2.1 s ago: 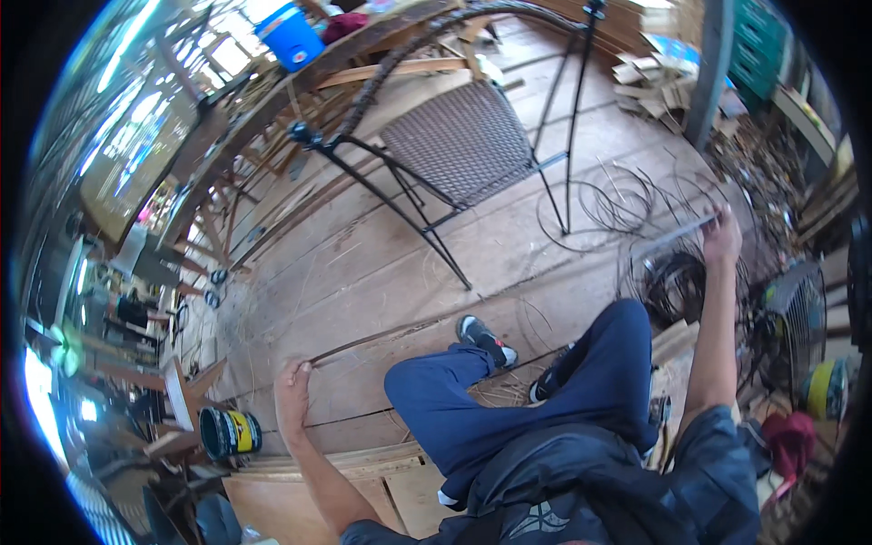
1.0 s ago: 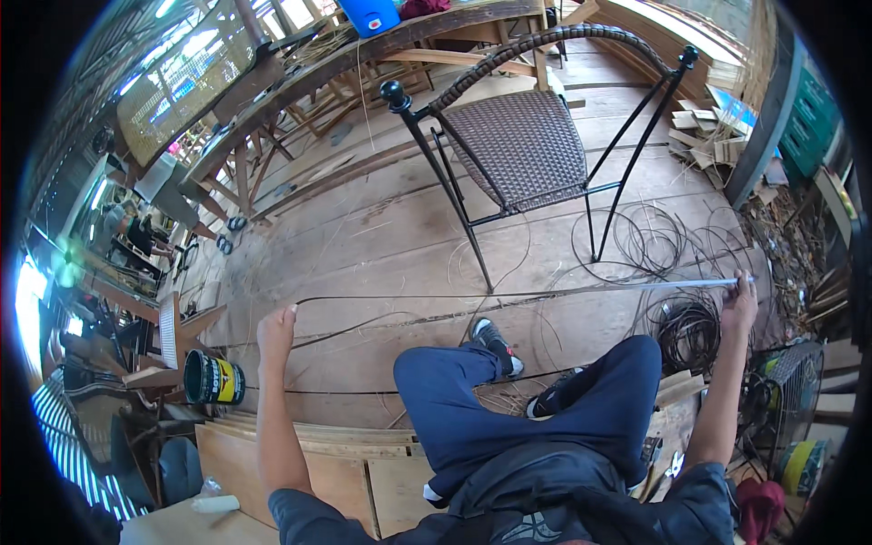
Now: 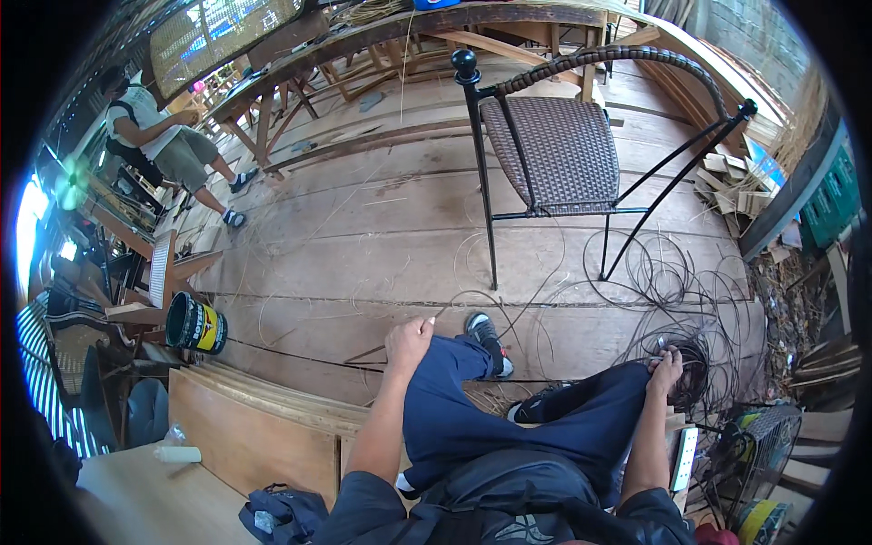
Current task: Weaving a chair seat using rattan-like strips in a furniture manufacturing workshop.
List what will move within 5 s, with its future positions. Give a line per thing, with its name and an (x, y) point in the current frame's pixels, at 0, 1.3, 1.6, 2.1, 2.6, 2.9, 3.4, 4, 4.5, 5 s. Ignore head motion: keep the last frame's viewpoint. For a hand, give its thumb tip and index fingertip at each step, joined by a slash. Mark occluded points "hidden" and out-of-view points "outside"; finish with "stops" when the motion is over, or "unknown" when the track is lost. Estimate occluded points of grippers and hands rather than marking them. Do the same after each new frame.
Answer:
long dark brown rattan strip: (512, 324) (514, 318) (518, 320) (515, 327) (521, 328) (520, 312) (508, 315) (461, 293) (519, 286) (475, 283)
left hand: (430, 322)/(421, 332) (426, 319)/(418, 328) (426, 319)/(418, 330) (425, 320)/(416, 331) (422, 319)/(413, 331) (378, 305)/(372, 316) (446, 331)/(433, 338) (287, 299)/(282, 306) (500, 293)/(482, 294) (311, 283)/(306, 286)
right hand: (669, 351)/(668, 346) (665, 347)/(659, 353) (666, 346)/(661, 354) (666, 348)/(659, 355) (665, 344)/(660, 346) (676, 351)/(676, 345) (562, 319)/(560, 308) (687, 290)/(685, 289) (535, 269)/(536, 263) (672, 293)/(673, 285)

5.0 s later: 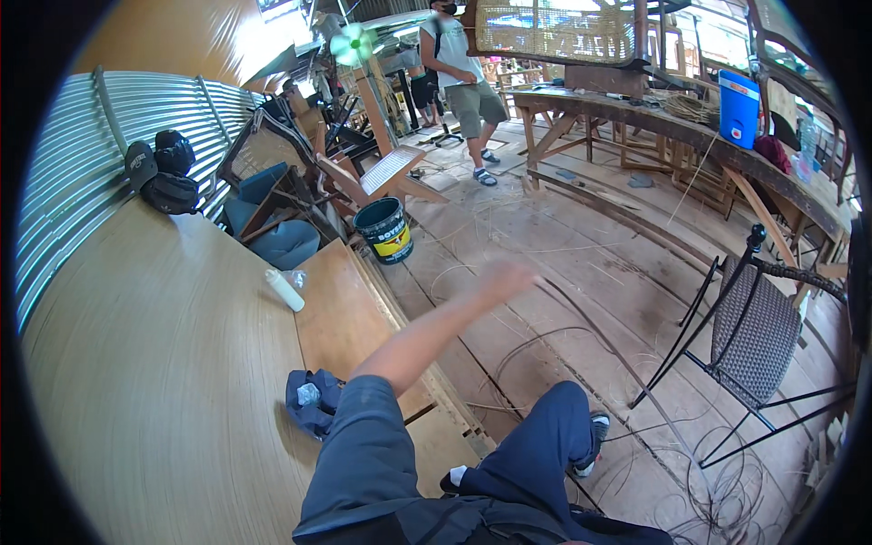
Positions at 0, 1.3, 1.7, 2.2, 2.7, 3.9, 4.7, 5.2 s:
long dark brown rattan strip: (640, 384) (673, 376) (677, 418) (624, 398) (659, 404) (603, 390) (610, 425) (593, 390)
left hand: (541, 287)/(532, 286) (607, 322)/(602, 320) (637, 391)/(620, 386) (537, 319)/(529, 316) (638, 399)/(624, 399) (491, 274)/(489, 274) (550, 319)/(547, 317) (493, 275)/(487, 278)
right hand: (735, 505)/(741, 500) (731, 436)/(740, 428) (721, 427)/(723, 420) (720, 478)/(727, 474) (685, 430)/(686, 426) (688, 521)/(684, 516) (667, 506)/(669, 509) (679, 517)/(678, 521)

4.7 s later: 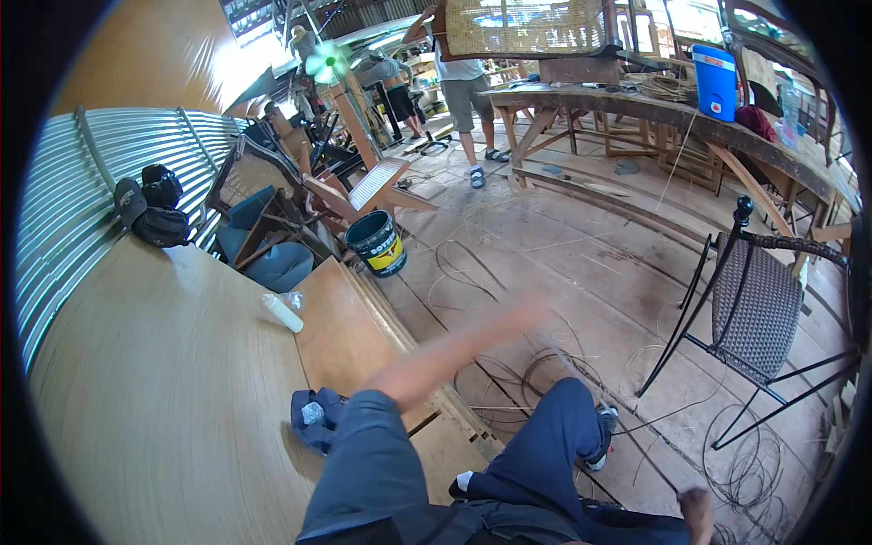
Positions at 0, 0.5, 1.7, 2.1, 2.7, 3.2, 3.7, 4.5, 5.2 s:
long dark brown rattan strip: (620, 420) (601, 386) (639, 415) (641, 439) (604, 398) (626, 426) (630, 450) (632, 398) (632, 409)
left hand: (553, 319)/(550, 317) (494, 279)/(489, 282) (590, 360)/(580, 355) (606, 381)/(601, 372) (520, 318)/(512, 313) (570, 364)/(568, 358) (612, 442)/(608, 436) (526, 301)/(520, 297) (532, 314)/(525, 310)
right hand: (683, 497)/(685, 501) (696, 508)/(695, 512) (684, 479)/(687, 486) (665, 465)/(670, 472) (677, 499)/(679, 503) (684, 497)/(689, 503) (642, 463)/(645, 465) (675, 487)/(676, 487) (675, 481)/(674, 486)

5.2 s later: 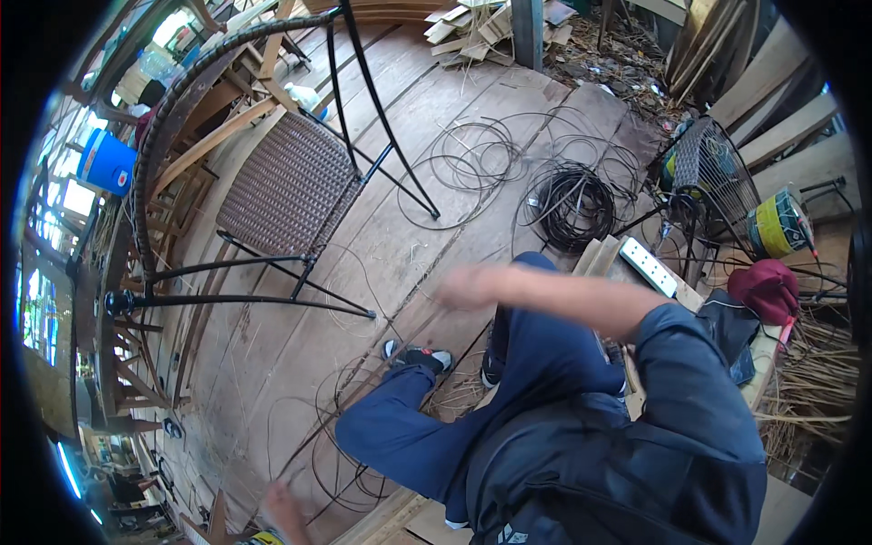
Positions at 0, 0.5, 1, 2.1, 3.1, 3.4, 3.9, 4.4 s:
long dark brown rattan strip: (361, 381) (331, 411) (381, 409) (353, 423) (359, 423) (381, 405) (413, 402) (412, 400)
left hand: (282, 484)/(282, 487) (337, 424)/(333, 415) (247, 517)/(236, 510) (365, 437)/(352, 420) (287, 508)/(286, 508) (298, 544)/(284, 543) (392, 431)/(385, 426) outside
right hand: (445, 310)/(453, 306) (355, 418)/(360, 405) (515, 250)/(523, 246) (379, 417)/(383, 396) (459, 337)/(469, 325) (491, 297)/(502, 289) (444, 378)/(451, 365) (511, 274)/(521, 268)

